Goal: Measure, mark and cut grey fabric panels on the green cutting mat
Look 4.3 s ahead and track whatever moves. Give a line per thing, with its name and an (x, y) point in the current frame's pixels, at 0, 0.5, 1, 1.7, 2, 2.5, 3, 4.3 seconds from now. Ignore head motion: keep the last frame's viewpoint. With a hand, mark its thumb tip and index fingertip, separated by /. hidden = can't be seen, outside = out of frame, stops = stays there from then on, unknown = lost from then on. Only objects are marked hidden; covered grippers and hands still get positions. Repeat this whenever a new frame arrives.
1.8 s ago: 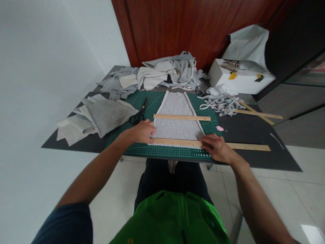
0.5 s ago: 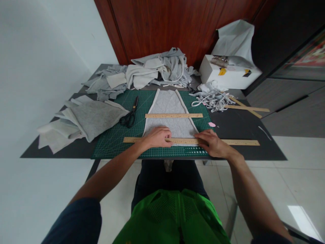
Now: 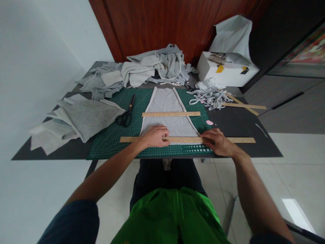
long wooden ruler: (188, 140) (186, 140) (186, 140) (190, 142) (190, 142) (188, 140) (184, 140) (175, 143)
left hand: (167, 141)/(165, 139) (167, 142)/(164, 140) (167, 138)/(166, 140) (156, 127)/(159, 120) (156, 126)/(158, 119) (145, 132)/(148, 126) (143, 133)/(149, 126) (144, 135)/(151, 129)
right hand: (205, 142)/(199, 137) (206, 142)/(199, 137) (203, 140)/(200, 138) (180, 127)/(175, 120) (179, 126)/(175, 119) (176, 138)/(172, 138) (168, 141)/(163, 141) (174, 144)/(169, 142)

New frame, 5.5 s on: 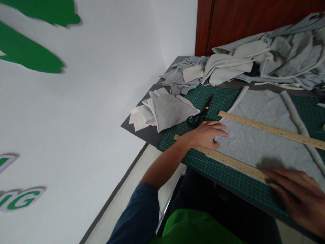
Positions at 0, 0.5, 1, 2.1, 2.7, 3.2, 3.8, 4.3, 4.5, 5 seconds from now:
long wooden ruler: (264, 178) (267, 179) (270, 178) (271, 179) (275, 174) (269, 170) (265, 167) (266, 167) (265, 167) (285, 176)
left hand: (215, 143)/(228, 140) (215, 143)/(228, 140) (215, 142)/(228, 138) (215, 141)/(226, 137) (228, 150)/(229, 152) (230, 152)/(228, 153) (226, 152)/(229, 152) (229, 152)/(229, 153) (230, 154)/(226, 152) (230, 152)/(229, 155)
right hand: (271, 184)/(262, 171) (275, 185)/(263, 173) (275, 184)/(265, 174) (275, 183)/(261, 170) (274, 176)/(260, 165) (272, 175)/(260, 164) (275, 175)/(260, 163) (275, 175)/(259, 163) (274, 173)/(260, 163) (283, 177)/(267, 168)

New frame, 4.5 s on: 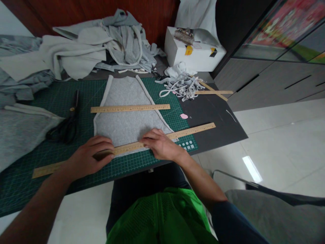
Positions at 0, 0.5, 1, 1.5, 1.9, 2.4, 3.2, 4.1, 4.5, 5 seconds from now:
long wooden ruler: (142, 146) (150, 145) (154, 146) (149, 148) (148, 147) (146, 147) (149, 147) stops
pink tailor's chalk: (184, 116) (184, 116) (184, 116) (184, 116) (184, 116) (184, 116) (185, 118) (127, 153) (128, 153) (82, 177)
left hand: (114, 154)/(114, 153) (111, 153)/(116, 154) (86, 143)/(97, 145) (118, 155)/(127, 157) (117, 154)/(130, 155) (114, 154)/(130, 154) (110, 152)/(127, 152) (112, 156)/(109, 157) (100, 159)/(93, 159) (101, 162)/(98, 157)
right hand: (148, 146)/(138, 145) (148, 147)/(139, 147) (153, 147)/(143, 151) (152, 146)/(143, 151) (150, 146)/(140, 151) (149, 146)/(139, 149) (183, 117)/(183, 119) (123, 155)/(131, 151) (126, 155)/(131, 152) (92, 175)/(87, 179)

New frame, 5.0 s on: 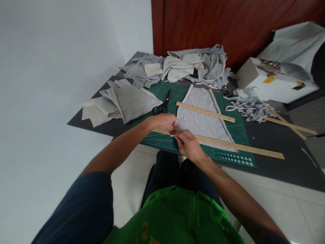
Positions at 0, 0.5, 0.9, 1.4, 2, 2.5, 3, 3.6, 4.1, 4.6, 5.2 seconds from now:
left hand: (173, 134)/(172, 130) (172, 133)/(172, 131) (172, 133)/(173, 131) (171, 133)/(173, 131) (173, 133)/(175, 131) (176, 134)/(175, 139) (183, 137)/(182, 140) (184, 136)/(191, 140) (185, 136)/(187, 140) (188, 139)/(194, 142) (196, 145)/(200, 144)
right hand: (177, 137)/(172, 138) (175, 138)/(169, 138) (175, 139)/(169, 139) (175, 139)/(169, 139) (184, 140)/(177, 140) (185, 141)/(178, 140) (191, 142)/(182, 140) (205, 145)/(196, 144) (211, 146)/(203, 144) (217, 147)/(209, 145) (221, 147)/(213, 145)

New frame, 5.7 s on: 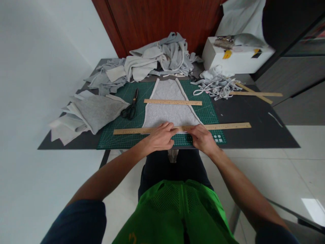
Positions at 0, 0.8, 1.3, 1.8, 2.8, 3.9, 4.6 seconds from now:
short wooden ruler: (173, 102) (173, 102) (173, 102) (173, 102) (173, 102) (170, 102) (190, 91)
pink tailor's chalk: hidden (197, 132) (200, 131) (209, 130) (219, 109) stops
left hand: (171, 140)/(178, 134) (181, 140)/(187, 134) (183, 140)/(191, 132) (184, 139)/(191, 133) (184, 132)/(188, 134) (164, 118)/(168, 118) (160, 117)/(164, 119)
right hand: (194, 134)/(185, 134) (205, 133)/(195, 132) (210, 132)/(200, 132) (215, 130)/(207, 131) (221, 110)/(221, 110) (182, 104)/(179, 106) (198, 101)/(197, 98)

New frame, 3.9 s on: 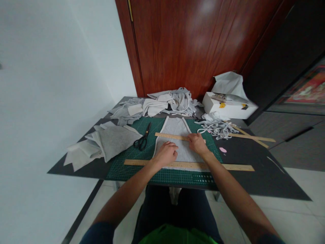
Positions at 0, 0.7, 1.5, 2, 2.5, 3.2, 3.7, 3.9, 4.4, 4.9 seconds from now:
short wooden ruler: (180, 138) (197, 130) (210, 137) (210, 137) (210, 137) (210, 136) (191, 139) (188, 151) (188, 154) (191, 158)
left hand: (175, 152)/(178, 152) (171, 150)/(173, 152) (170, 151)/(175, 152) (164, 152)/(169, 152) (162, 154)/(167, 154) (162, 152)/(166, 153) (159, 149)/(164, 149) (156, 148)/(160, 147) (156, 151)/(161, 150) (155, 153)/(159, 152)
right hand: (190, 140)/(187, 141) (205, 139)/(203, 135) (197, 145)/(194, 145) (184, 164)/(182, 164) (184, 165)/(181, 166) (211, 143)/(212, 141) (204, 148)/(199, 143) (201, 156)/(197, 153) (200, 156)/(198, 156) (198, 159)/(195, 159)

